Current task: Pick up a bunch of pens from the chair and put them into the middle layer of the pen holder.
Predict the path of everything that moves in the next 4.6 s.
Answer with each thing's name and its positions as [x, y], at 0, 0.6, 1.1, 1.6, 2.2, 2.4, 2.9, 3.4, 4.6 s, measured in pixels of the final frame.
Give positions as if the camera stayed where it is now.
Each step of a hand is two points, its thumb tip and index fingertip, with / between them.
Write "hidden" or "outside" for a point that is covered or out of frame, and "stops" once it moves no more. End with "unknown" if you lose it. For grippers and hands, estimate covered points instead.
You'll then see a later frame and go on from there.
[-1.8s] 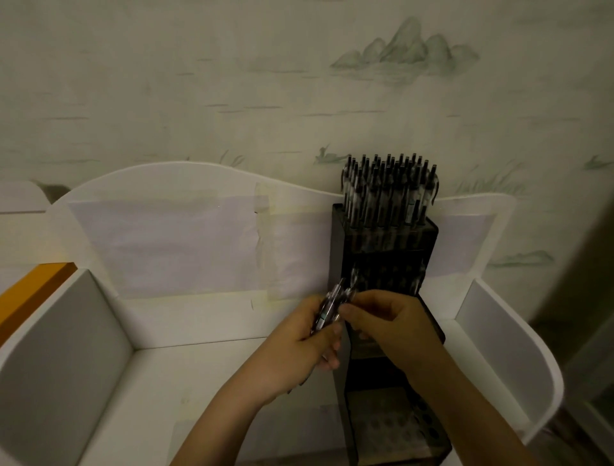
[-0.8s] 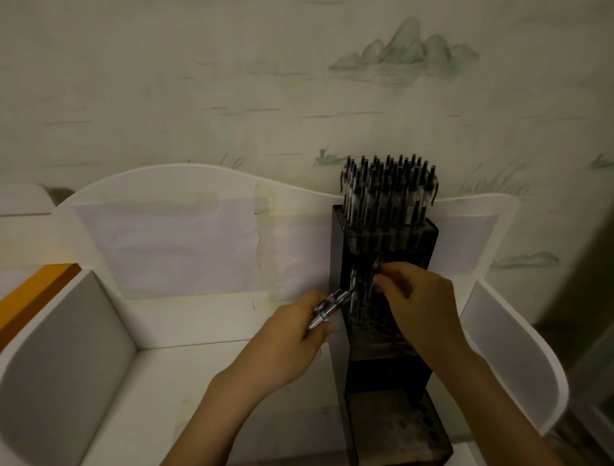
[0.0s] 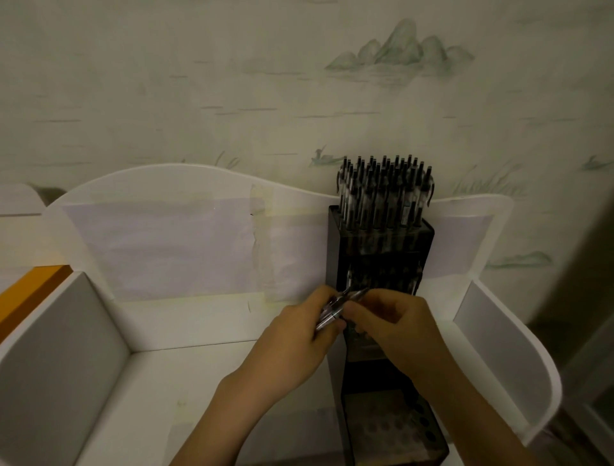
bunch of black gel pens: [328, 313] [331, 296] [330, 300] [339, 301] [377, 290] [420, 270] [394, 292] hidden hidden
black gel pen: [343, 302] [400, 277] [378, 295] hidden hidden hidden hidden hidden hidden
left hand: [347, 319]/[347, 307] [325, 308]/[342, 300] [326, 310]/[350, 286] [340, 310]/[352, 297] [365, 312]/[365, 288] [352, 301]/[351, 266] [352, 306]/[349, 261] [346, 314]/[336, 267] unknown
right hand: [350, 305]/[347, 299] [406, 263]/[414, 261] [372, 283]/[385, 289] [374, 288]/[386, 285] [415, 272]/[411, 267] [440, 256]/[435, 254] [405, 277]/[402, 273] [386, 293]/[389, 261] unknown

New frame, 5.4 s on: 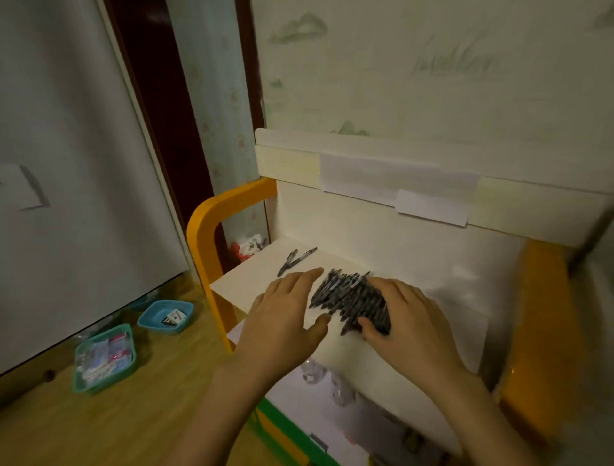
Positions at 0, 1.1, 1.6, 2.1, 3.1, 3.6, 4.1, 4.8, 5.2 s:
bunch of black gel pens: [328, 291] [336, 292] [335, 283] [331, 262] [393, 180] outside hidden hidden hidden
left hand: [334, 305]/[324, 254] [349, 295]/[334, 285] [345, 284]/[336, 284] [333, 268]/[332, 267] [401, 193]/[402, 186] outside unknown
right hand: [361, 316]/[369, 279] [355, 276]/[370, 260] [356, 273]/[368, 261] [354, 261]/[366, 255] [424, 218]/[456, 188] unknown

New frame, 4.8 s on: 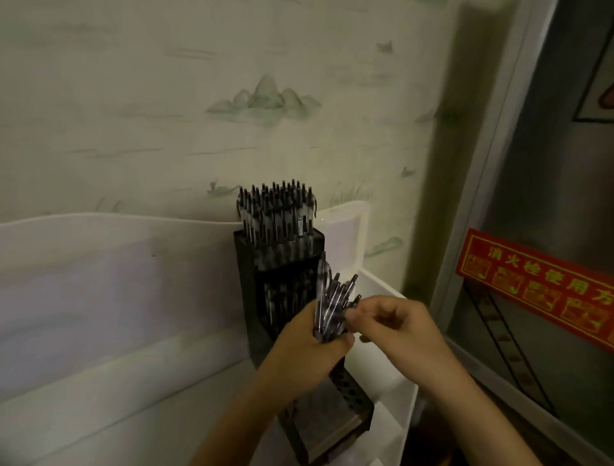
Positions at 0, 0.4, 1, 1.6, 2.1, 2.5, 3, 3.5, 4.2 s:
bunch of black gel pens: [331, 309] [322, 285] [288, 284] [284, 287] [293, 289] [299, 291] [297, 291] [286, 290] [282, 299]
black gel pen: [345, 315] [344, 279] [335, 261] [321, 283] hidden hidden hidden hidden hidden
black gel pen: hidden hidden hidden hidden hidden [313, 293] [345, 247] [326, 281] hidden
left hand: [354, 329]/[353, 308] [346, 303]/[336, 288] [312, 291]/[300, 281] [310, 293]/[296, 279] [319, 300]/[306, 283] [327, 304]/[311, 282] [322, 299]/[309, 289] [311, 299]/[299, 290] [307, 310]/[295, 298]
right hand: [347, 314]/[345, 318] [354, 268]/[347, 271] [331, 249]/[339, 245] [311, 278]/[324, 278] [320, 272]/[322, 277] [318, 289]/[314, 290] [357, 233]/[355, 225] [333, 270]/[327, 267] [297, 280]/[296, 271]

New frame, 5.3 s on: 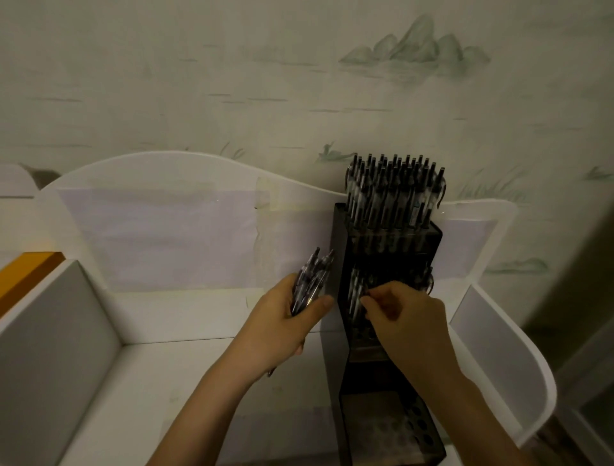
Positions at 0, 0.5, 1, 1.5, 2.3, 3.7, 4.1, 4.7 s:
bunch of black gel pens: [309, 286] [336, 291] [347, 288] [334, 282] [346, 286] [346, 288] [352, 289] [376, 301]
black gel pen: hidden [345, 294] [404, 270] [388, 295] hidden hidden hidden hidden
black gel pen: hidden hidden hidden hidden hidden [397, 290] [392, 304] hidden
left hand: [330, 295]/[322, 294] [362, 305]/[358, 290] [372, 304]/[360, 299] [357, 291]/[342, 301] [361, 296]/[356, 302] [362, 296]/[354, 309] [371, 301]/[359, 311] [399, 310]/[390, 313]
right hand: [363, 296]/[364, 291] [352, 292]/[355, 288] [424, 255]/[417, 256] [395, 278]/[394, 269] [385, 278]/[385, 264] [387, 283]/[405, 284] [383, 298]/[398, 289] [408, 279]/[397, 267]

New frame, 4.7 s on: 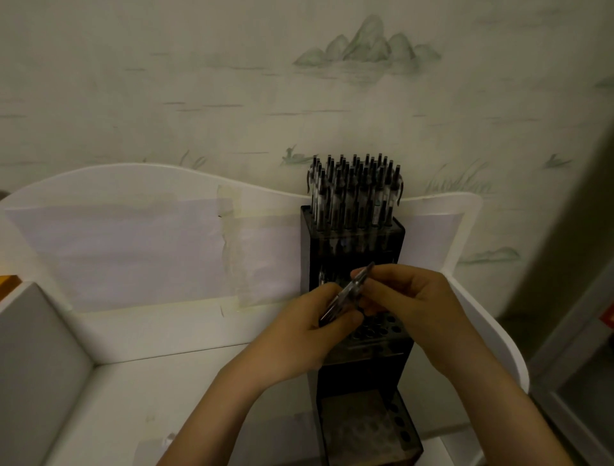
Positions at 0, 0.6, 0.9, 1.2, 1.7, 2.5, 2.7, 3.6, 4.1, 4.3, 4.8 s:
bunch of black gel pens: [338, 304] [328, 287] [328, 288] [327, 290] [349, 297] [408, 281] [395, 290] hidden hidden hidden hidden
black gel pen: [351, 289] [391, 277] [380, 286] [375, 296] hidden hidden hidden hidden hidden hidden hidden
left hand: [360, 310]/[353, 314] [333, 293]/[329, 303] [332, 293]/[330, 305] [333, 294]/[332, 304] [351, 305]/[350, 306] [342, 310]/[331, 262] [344, 317]/[332, 266] [283, 384]/[257, 322] outside unknown
right hand: [368, 279]/[357, 267] [403, 263]/[402, 254] [390, 271]/[389, 261] [380, 287]/[377, 278] [364, 289]/[366, 296] [423, 266]/[416, 257] [406, 278]/[400, 268] [291, 393]/[281, 321] outside unknown

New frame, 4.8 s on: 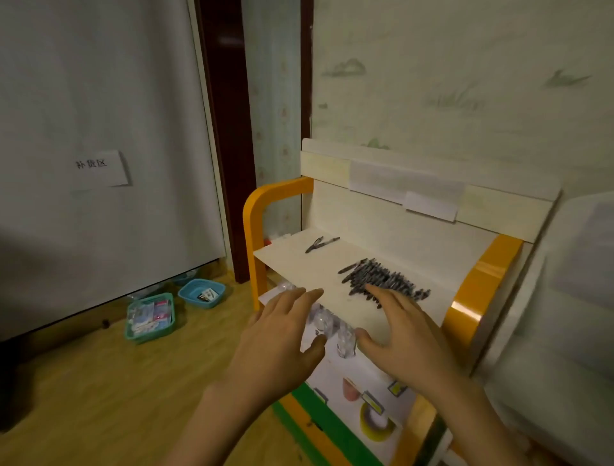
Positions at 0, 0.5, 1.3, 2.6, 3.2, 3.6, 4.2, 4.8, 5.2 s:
bunch of black gel pens: [361, 274] [361, 274] [359, 272] [366, 279] [364, 249] [372, 218] [486, 220] outside outside
left hand: [330, 327]/[326, 276] [331, 244]/[331, 215] [363, 266]/[355, 256] [367, 276]/[360, 277] [359, 251]/[358, 248] [370, 220]/[369, 214] [482, 233]/[485, 223] outside outside
right hand: [355, 324]/[367, 278] [353, 263]/[365, 242] [377, 259]/[397, 249] [378, 256]/[393, 247] [371, 242]/[386, 231] [374, 219]/[394, 202] [482, 253]/[531, 222] unknown

